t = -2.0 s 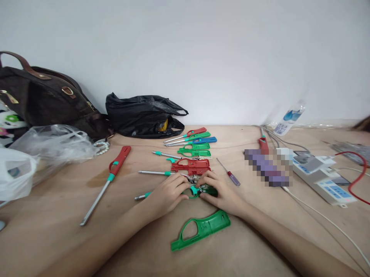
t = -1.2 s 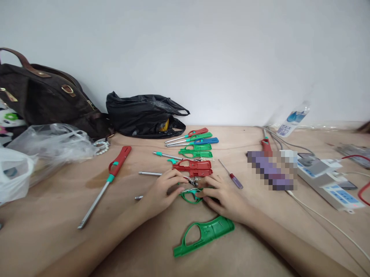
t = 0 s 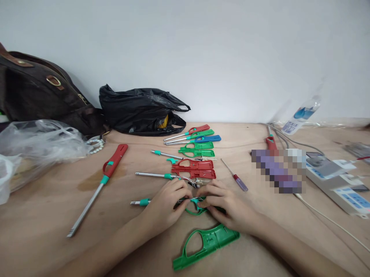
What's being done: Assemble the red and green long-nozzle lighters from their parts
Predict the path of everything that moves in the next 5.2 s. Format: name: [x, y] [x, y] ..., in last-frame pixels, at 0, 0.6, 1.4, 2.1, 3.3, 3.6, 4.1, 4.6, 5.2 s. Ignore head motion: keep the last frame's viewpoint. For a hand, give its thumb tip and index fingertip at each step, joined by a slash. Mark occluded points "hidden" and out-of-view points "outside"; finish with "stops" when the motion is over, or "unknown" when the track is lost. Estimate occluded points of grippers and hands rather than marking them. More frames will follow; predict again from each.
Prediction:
left hand: [187, 198]/[192, 204] [185, 198]/[191, 205] [176, 192]/[181, 198] [173, 202]/[175, 206] [175, 201]/[177, 207] [177, 201]/[179, 206] [177, 200]/[180, 204] [174, 197]/[180, 203] [171, 213]/[174, 208]

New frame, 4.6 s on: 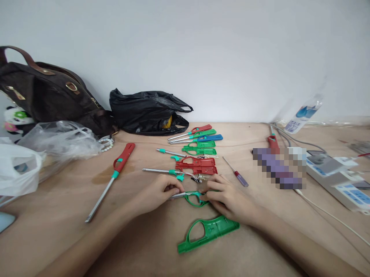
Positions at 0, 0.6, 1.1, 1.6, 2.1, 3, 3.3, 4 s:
left hand: [178, 190]/[184, 195] [176, 204]/[178, 199] [180, 193]/[181, 197] [180, 195]/[181, 197] [179, 193]/[181, 196] [175, 195]/[179, 200] [173, 194]/[177, 200] [178, 194]/[175, 204]

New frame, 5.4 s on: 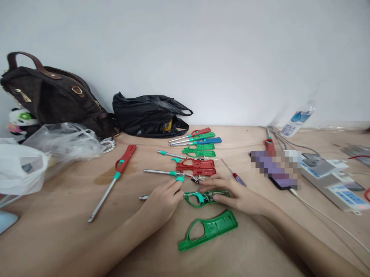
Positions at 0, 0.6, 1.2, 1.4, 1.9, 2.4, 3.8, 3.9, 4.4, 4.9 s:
green lighter casing half: [209, 229] [209, 229] [209, 229] [209, 229] [209, 230] [210, 230] [207, 188] [205, 189] [205, 193] [205, 195]
right hand: [212, 199]/[199, 184] [209, 199]/[197, 196] [225, 200]/[221, 206] [230, 218]/[228, 223] [232, 205]/[228, 213] [228, 225]/[222, 224] [212, 192]/[203, 180] [210, 192]/[202, 181] [210, 197]/[203, 189] [210, 201]/[204, 193]

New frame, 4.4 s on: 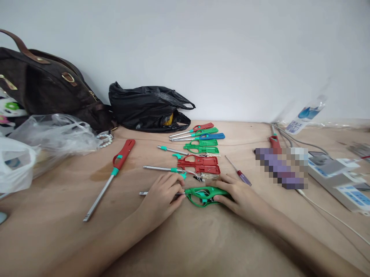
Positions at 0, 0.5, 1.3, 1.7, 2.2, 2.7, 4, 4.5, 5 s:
left hand: [181, 192]/[180, 199] [182, 192]/[180, 199] [182, 193]/[181, 198] [181, 192]/[181, 197] [181, 193]/[184, 194] [181, 193]/[184, 193] [185, 191]/[185, 193] [183, 188]/[187, 190] [187, 193]/[192, 193]
right hand: [214, 196]/[205, 187] [214, 200]/[207, 192] [213, 200]/[206, 191] [213, 203]/[205, 191] [209, 205]/[201, 187] [206, 204]/[200, 187] [210, 205]/[202, 190] [212, 202]/[213, 202] [213, 200]/[216, 202]

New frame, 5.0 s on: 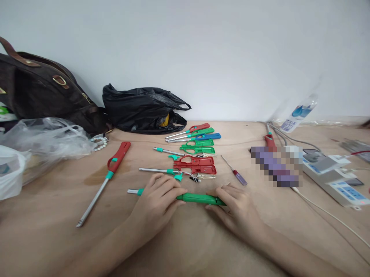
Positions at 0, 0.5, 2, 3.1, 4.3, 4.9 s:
green long-nozzle lighter body: [187, 199] [186, 197] [196, 189] [198, 189] [204, 186] [191, 177]
green lighter casing half: [202, 198] [202, 197] [217, 198] [217, 208] [217, 202] [206, 192]
left hand: [182, 195]/[187, 194] [182, 193]/[183, 193] [197, 181]/[202, 191] [175, 137]/[170, 167] [212, 167]/[215, 169] [212, 192]/[214, 197]
right hand: [208, 201]/[211, 202] [207, 203]/[210, 207] [217, 205]/[212, 203] [214, 206]/[210, 215] [215, 193]/[212, 205] [211, 196]/[211, 214]

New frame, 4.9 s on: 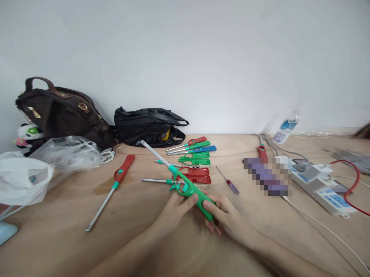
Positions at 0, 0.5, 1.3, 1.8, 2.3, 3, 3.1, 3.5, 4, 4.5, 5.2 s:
green long-nozzle lighter body: [186, 185] [195, 203] [166, 209] [165, 213] [161, 213] stops
green lighter casing half: [198, 197] [203, 204] [200, 209] stops
left hand: [202, 196]/[205, 202] [199, 204]/[200, 208] [194, 213]/[198, 209] [196, 215]/[198, 215] stops
right hand: [202, 200]/[204, 218] [198, 210]/[207, 219] [238, 213]/[233, 216] [234, 210]/[233, 216] [210, 203]/[212, 206] [207, 206]/[209, 208] [208, 206]/[209, 208] [205, 206]/[204, 204] [204, 198]/[207, 203] [204, 204]/[208, 209] [207, 207]/[207, 207]

